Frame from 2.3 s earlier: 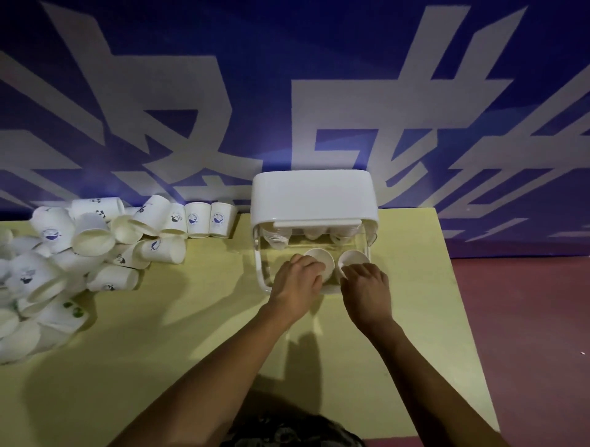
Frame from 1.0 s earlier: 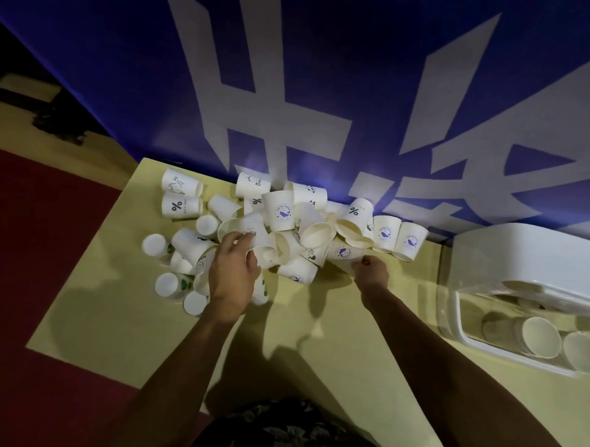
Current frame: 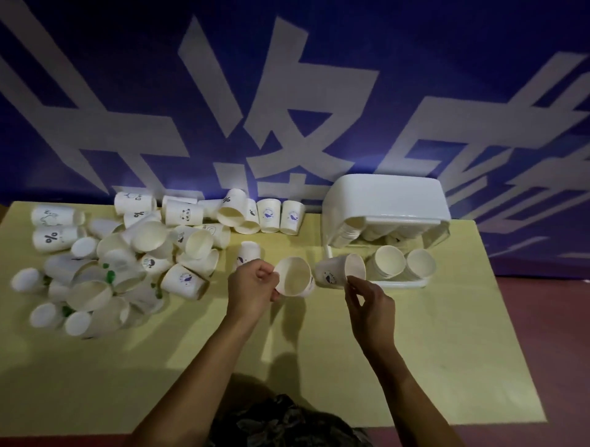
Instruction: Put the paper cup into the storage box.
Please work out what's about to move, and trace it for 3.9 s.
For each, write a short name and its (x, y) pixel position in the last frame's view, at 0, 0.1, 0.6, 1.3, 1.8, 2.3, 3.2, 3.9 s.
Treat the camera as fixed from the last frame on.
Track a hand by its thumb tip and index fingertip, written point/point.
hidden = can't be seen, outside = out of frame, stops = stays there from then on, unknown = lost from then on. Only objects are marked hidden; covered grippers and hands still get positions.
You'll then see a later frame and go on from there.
white paper cup: (294, 277) (322, 272) (406, 246) (398, 261) (393, 260) (388, 260) (388, 260) hidden
paper cup with blue logo: (339, 271) (370, 266) (449, 250) (423, 258) stops
white paper cup: hidden hidden hidden hidden hidden hidden (194, 253) (349, 243)
paper cup with blue logo: (247, 255) (247, 255) (247, 255) (247, 255) (247, 255) (247, 255) (261, 251) (399, 250)
left hand: (273, 276)/(276, 276) (301, 272)/(303, 271) (384, 242)/(384, 246) (380, 257)/(380, 262) (325, 261)/(327, 263) (183, 270)/(175, 257) (191, 260)/(196, 255) (353, 258)/(359, 257)
right hand: (349, 287)/(347, 286) (376, 285)/(374, 280) (451, 271)/(445, 265) (425, 273)/(415, 270) (382, 259)/(378, 261) (252, 277)/(248, 278) (259, 256)/(256, 261) (404, 272)/(401, 266)

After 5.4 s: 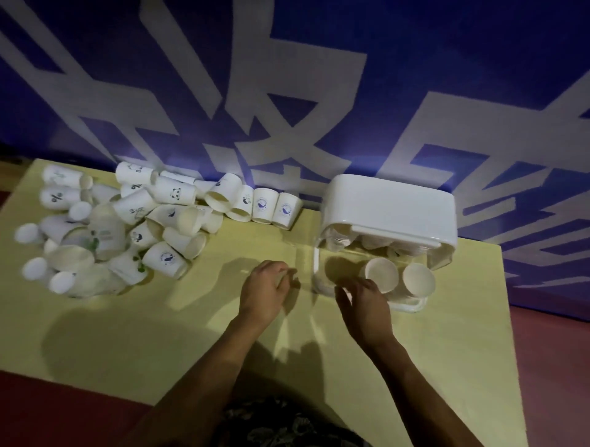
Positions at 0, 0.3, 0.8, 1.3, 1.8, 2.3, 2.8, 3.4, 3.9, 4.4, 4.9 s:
paper cup with blue logo: (166, 260) (166, 260) (176, 260) (170, 262) (219, 245) (335, 259) (385, 270) (382, 275) stops
white printed paper cup: (186, 242) (186, 242) (186, 242) (196, 248) (270, 259) (389, 282) (436, 281) (417, 281) stops
white printed paper cup: hidden hidden hidden hidden (167, 274) (167, 274) (167, 274) (167, 274) (167, 274) (158, 271) (163, 254)
paper cup with HELLO smiley: hidden hidden hidden hidden (182, 243) (182, 243) (182, 243) (182, 243) (182, 243) (163, 236) (202, 242)
left hand: (284, 276)/(287, 267) (189, 268)/(187, 256) (154, 253)/(150, 235) (151, 261)/(155, 258) (206, 258)/(210, 259) (335, 284)/(342, 280) (391, 290)/(391, 296) (363, 282)/(367, 278) (187, 291)/(188, 294) (155, 280)/(164, 286) (158, 262)/(154, 267)
right hand: (340, 291)/(338, 289) (249, 286)/(247, 287) (185, 257)/(187, 252) (191, 250)/(190, 253) (264, 272)/(260, 279) (384, 304)/(380, 299) (432, 302)/(426, 311) (393, 294)/(389, 284) (243, 290)/(229, 293) (172, 254)/(170, 256) (214, 254)/(212, 259)

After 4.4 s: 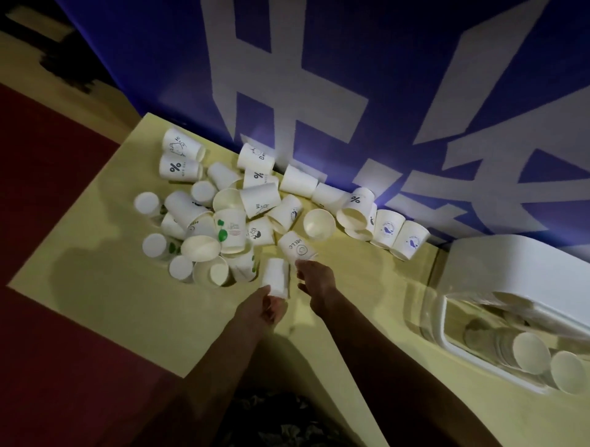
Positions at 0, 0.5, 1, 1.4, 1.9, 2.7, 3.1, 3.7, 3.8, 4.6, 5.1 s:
white printed paper cup: (275, 277) (306, 274) (457, 314) (582, 367) (550, 360) (536, 356) (536, 356) (536, 356) (536, 356) (536, 356) hidden
paper cup with HELLO smiley: (297, 248) (350, 272) (518, 338) outside (586, 383) (573, 377) (573, 377) (573, 377) (573, 377) hidden hidden
paper cup with panda face: (319, 224) (319, 224) (319, 224) (319, 224) (319, 224) (319, 224) (317, 221) (319, 246) (327, 255) (542, 352) (542, 352)
paper cup with blue logo: (410, 240) (410, 240) (410, 240) (410, 240) (410, 240) (410, 240) (410, 240) (389, 278) (395, 282) outside (588, 383)
left hand: (274, 289)/(280, 296) (301, 282)/(299, 289) (468, 338)/(463, 331) outside/(579, 397) (549, 378)/(542, 385) (443, 322)/(439, 311) (346, 248)/(340, 229) (332, 260)/(335, 255) (338, 273)/(342, 267) (564, 389)/(567, 385) (561, 379)/(556, 378)
right hand: (297, 266)/(295, 268) (357, 287)/(354, 292) (511, 362)/(509, 358) outside (583, 427)/(574, 414) (486, 352)/(474, 345) (415, 273)/(416, 259) (403, 263)/(398, 268) (408, 276)/(402, 277) outside outside/(579, 406)

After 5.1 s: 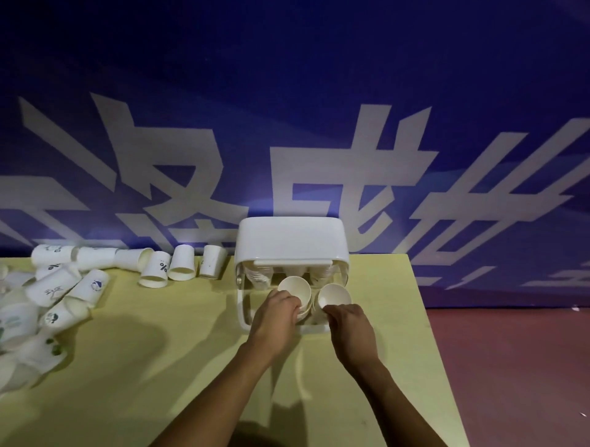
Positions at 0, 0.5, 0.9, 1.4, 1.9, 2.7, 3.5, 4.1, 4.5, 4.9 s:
paper cup with percent sign: (156, 269) (156, 269) (156, 269) (154, 264) (141, 270) (220, 274) (299, 287) (294, 288) stops
paper cup with blue logo: (212, 261) (212, 261) (212, 261) (210, 262) (201, 287) (280, 284) (331, 294) stops
left hand: (294, 304)/(299, 306) (265, 302)/(270, 292) (169, 290)/(171, 278) (144, 270)/(145, 266) (126, 279)/(132, 272) (216, 287)/(222, 281) (304, 300)/(308, 307) (296, 302)/(302, 300) (228, 300)/(233, 299) (86, 311)/(84, 308)
right hand: (335, 322)/(325, 318) (301, 312)/(293, 304) (203, 289)/(199, 284) (195, 256)/(201, 239) (190, 268)/(193, 271) (276, 299)/(274, 292) (335, 311)/(327, 316) (328, 310)/(323, 316) (257, 303)/(250, 306) (203, 295)/(202, 295)

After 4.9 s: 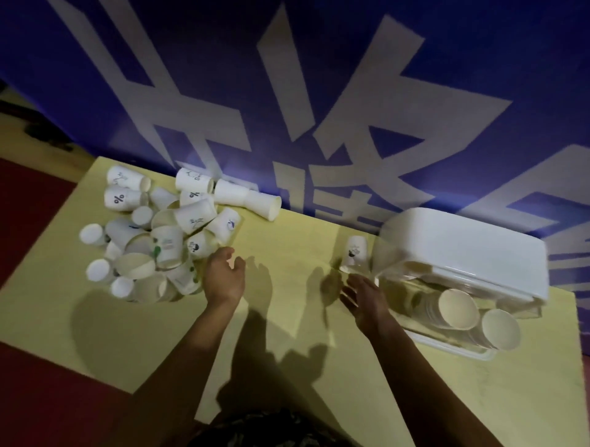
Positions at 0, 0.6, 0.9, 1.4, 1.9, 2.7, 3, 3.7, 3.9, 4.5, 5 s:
paper cup with black print: (356, 254) (333, 248) (318, 259) (387, 291) (534, 336) (500, 325) (495, 332) stops
paper cup with green leaves: (168, 246) (195, 242) (227, 249) (331, 263) (479, 309) (464, 313) (458, 313) stops
paper cup with green leaves: (184, 277) (184, 277) (184, 277) (184, 277) (184, 277) (184, 277) (184, 277) (195, 332) (196, 328) (215, 296) (319, 302)
paper cup with panda print: (201, 245) (201, 245) (201, 245) (201, 245) (201, 245) (201, 245) (201, 245) (201, 245) (227, 271) (252, 307) (369, 337)
left hand: (238, 258)/(233, 252) (207, 253)/(189, 231) (226, 250)/(223, 247) (330, 271)/(325, 286) (489, 336)/(486, 336) (476, 334)/(472, 323) (329, 337)/(328, 323) (181, 333)/(191, 317) (182, 329)/(188, 312) (211, 313)/(214, 311) (316, 314)/(320, 313)
right hand: (348, 277)/(345, 275) (326, 258)/(334, 262) (318, 268)/(321, 264) (398, 305)/(395, 322) (529, 363)/(524, 361) (491, 350)/(492, 334) (387, 355)/(381, 345) (241, 305)/(251, 291) (236, 287)/(250, 275) (262, 314)/(266, 308) (369, 348)/(369, 338)

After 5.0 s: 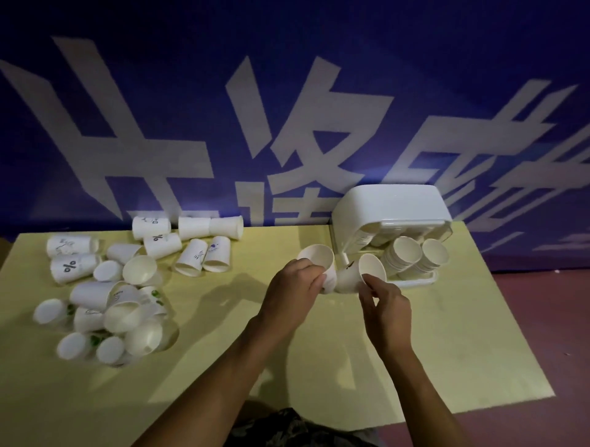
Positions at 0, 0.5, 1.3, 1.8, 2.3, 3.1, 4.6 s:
paper cup with green leaves: (318, 265) (428, 243) (409, 253) stops
paper cup with panda print: (361, 275) (466, 245) (433, 251) (440, 254) stops
white printed paper cup: (124, 312) (124, 312) (124, 312) (124, 312) (124, 312) (129, 301) (401, 248)
white printed paper cup: (147, 336) (147, 336) (147, 336) (147, 336) (147, 336) (152, 337) (440, 250)
left hand: (321, 271)/(322, 272) (425, 263)/(429, 265) (416, 262)/(410, 268) (385, 266)/(377, 258) (213, 322)/(208, 311) (123, 330)/(129, 311) (413, 260)/(410, 263)
right hand: (363, 286)/(360, 280) (468, 264)/(462, 263) (448, 276)/(439, 273) (401, 273)/(397, 267) (265, 324)/(255, 316) (169, 342)/(155, 340) (444, 268)/(442, 260)

